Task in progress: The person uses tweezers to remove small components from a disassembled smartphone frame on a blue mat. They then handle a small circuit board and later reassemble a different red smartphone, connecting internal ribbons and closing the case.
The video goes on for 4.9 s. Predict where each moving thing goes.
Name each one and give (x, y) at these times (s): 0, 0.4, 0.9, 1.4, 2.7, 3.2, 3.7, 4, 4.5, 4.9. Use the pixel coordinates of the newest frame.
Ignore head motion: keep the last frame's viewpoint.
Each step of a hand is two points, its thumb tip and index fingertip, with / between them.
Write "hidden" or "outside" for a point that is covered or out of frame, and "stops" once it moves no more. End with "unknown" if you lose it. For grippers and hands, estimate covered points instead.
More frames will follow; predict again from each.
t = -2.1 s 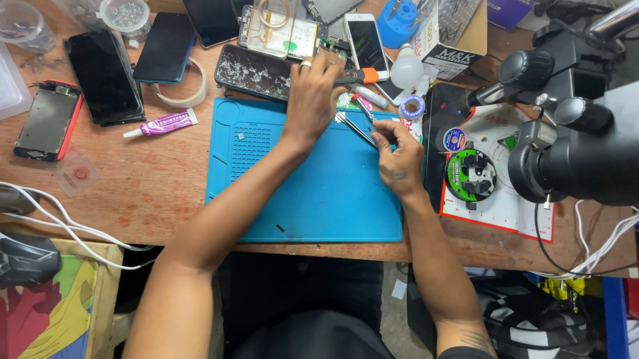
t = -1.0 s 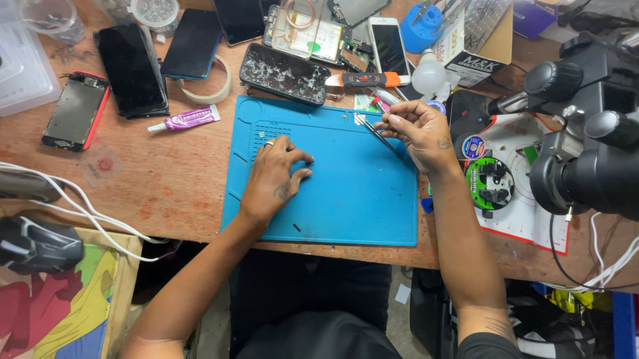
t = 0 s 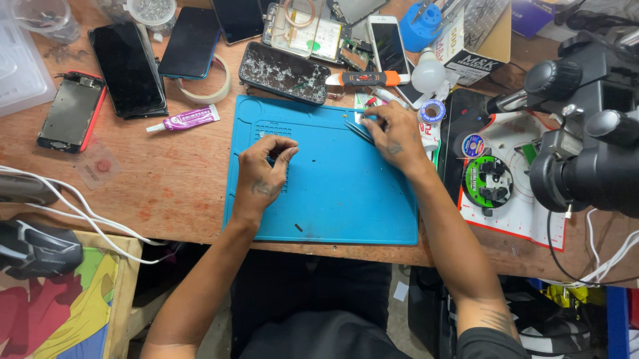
metal tweezers: (362, 134) (361, 133) (361, 131) (381, 138) (381, 138) (381, 138) (375, 132) (384, 135) (393, 143) (391, 146)
left hand: (297, 148)/(296, 145) (283, 144)/(288, 144) (287, 144)/(290, 142) (286, 144)/(286, 142) (275, 138)/(275, 137) (280, 137)/(280, 138) (284, 140)/(283, 138) (282, 141)/(281, 140) (290, 144)/(287, 144) (326, 182)/(319, 186)
right hand: (364, 123)/(366, 113) (357, 122)/(362, 115) (357, 119)/(365, 109) (434, 251)/(428, 247) (406, 147)/(407, 144) (389, 93)/(387, 86) (382, 152)/(388, 140) (397, 147)/(401, 144) (397, 155)/(406, 145) (364, 259)/(364, 236)

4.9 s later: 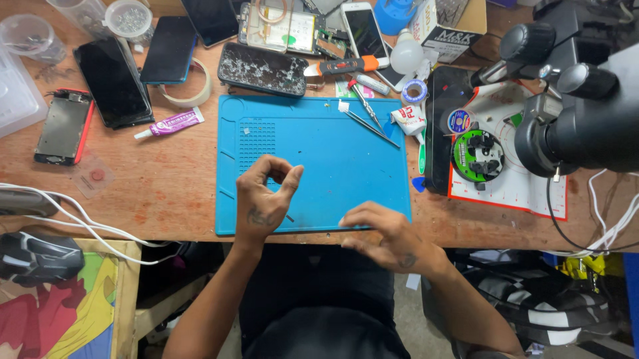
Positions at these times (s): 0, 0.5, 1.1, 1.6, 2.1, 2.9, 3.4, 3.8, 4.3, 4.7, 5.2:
red smartphone body: (69, 128) (69, 128) (69, 128) (69, 128) (63, 114) (114, 123) (248, 164) (297, 162) (300, 145) (295, 151) (295, 151)
phone screen assembly with metal backing: (63, 127) (63, 127) (63, 127) (63, 127) (59, 112) (106, 120) (242, 159) (295, 160) (299, 144) (293, 150) (293, 150)
left hand: (302, 168)/(296, 173) (329, 180)/(331, 182) (264, 192)/(258, 175) (253, 187)/(248, 175) (93, 124)/(50, 115) (138, 134)/(97, 132) (263, 160)/(236, 165) (309, 172)/(282, 166) (313, 161)/(292, 145) (321, 199)/(320, 187) (326, 206)/(323, 195)
right hand: (345, 240)/(344, 217) (333, 191)/(339, 175) (389, 162)/(384, 151) (392, 158)/(387, 148) (392, 156)/(391, 145) (396, 151)/(395, 143) (392, 177)/(391, 158) (375, 177)/(378, 164) (389, 181)/(395, 162) (396, 153)/(400, 151) (475, 182)/(480, 183)

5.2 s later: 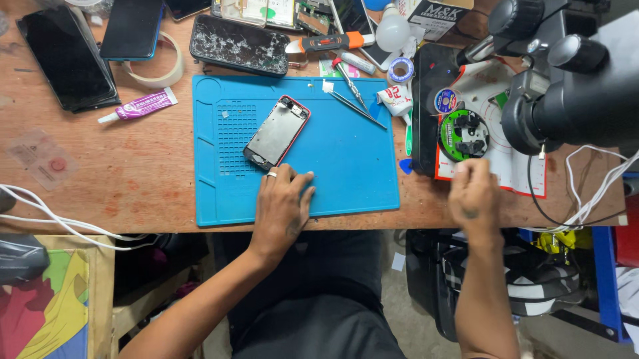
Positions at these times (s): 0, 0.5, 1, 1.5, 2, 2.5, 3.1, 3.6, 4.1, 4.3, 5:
red smartphone body: (279, 135) (279, 135) (279, 135) (279, 135) (279, 135) (279, 135) (282, 135) (307, 147) (307, 153) (306, 158) (305, 146)
phone screen assembly with metal backing: (277, 134) (277, 134) (277, 134) (277, 134) (277, 134) (277, 134) (281, 134) (307, 145) (307, 151) (309, 145) (220, 115)
left hand: (314, 191)/(311, 179) (269, 222)/(266, 215) (242, 208)/(241, 203) (241, 207)/(238, 202) (242, 205)/(239, 201) (241, 206)/(240, 201) (291, 165)/(262, 122) (319, 191)/(305, 160) (266, 162)/(261, 148) (291, 137)/(286, 114) (224, 115)/(236, 102)
right hand: (462, 164)/(466, 166) (488, 171)/(490, 180) (260, 305)/(250, 271) (281, 247)/(278, 233) (283, 211)/(274, 206) (301, 227)/(300, 222) (339, 208)/(341, 179) (315, 174)/(324, 126) (332, 169)/(311, 128) (332, 159)/(299, 120) (315, 169)/(305, 123)

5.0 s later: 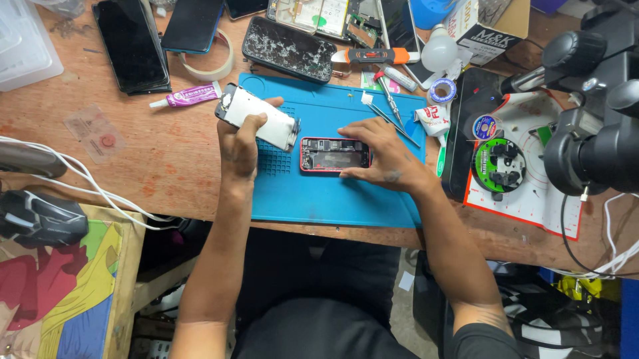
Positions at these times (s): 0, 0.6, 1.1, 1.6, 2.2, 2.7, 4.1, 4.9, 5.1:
phone screen assembly with metal backing: (258, 117) (272, 128) (283, 130) (291, 134) (293, 135) stops
left hand: (262, 118)/(275, 106) (293, 150)/(277, 118) (304, 161)/(286, 100) (312, 169)/(293, 107) (315, 174)/(299, 108) stops
right hand: (343, 179)/(339, 133) (343, 176)/(344, 135) (334, 175)/(334, 142) (327, 173)/(323, 145) (324, 176)/(317, 150) (316, 181)/(316, 147) (316, 178)/(317, 145) stops

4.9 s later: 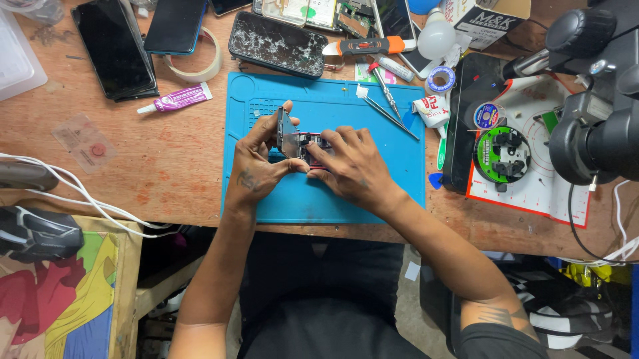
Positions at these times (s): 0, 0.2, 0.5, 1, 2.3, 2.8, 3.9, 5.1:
left hand: (311, 172)/(291, 105) (311, 171)/(289, 104) (309, 171)/(289, 106) (311, 177)/(298, 111) stops
right hand: (310, 178)/(309, 144) (310, 176)/(310, 145) (309, 176)/(307, 148) (321, 162)/(318, 139) (313, 166)/(313, 139) (315, 170)/(316, 135) (301, 181)/(317, 139) (315, 170)/(316, 139)

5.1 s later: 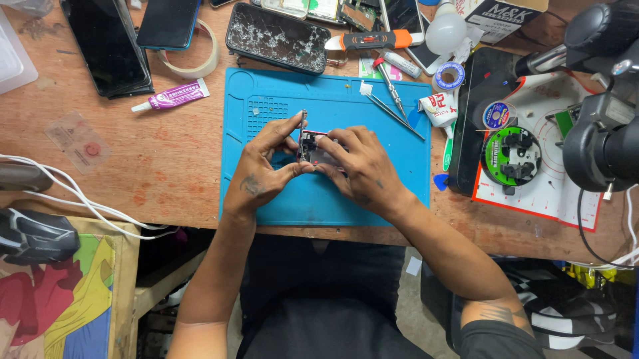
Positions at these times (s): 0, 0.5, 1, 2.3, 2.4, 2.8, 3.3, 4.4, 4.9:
right hand: (319, 171)/(320, 139) (314, 177)/(321, 141) (308, 179)/(319, 140) (297, 28)/(306, 12) (278, 16)/outside unknown

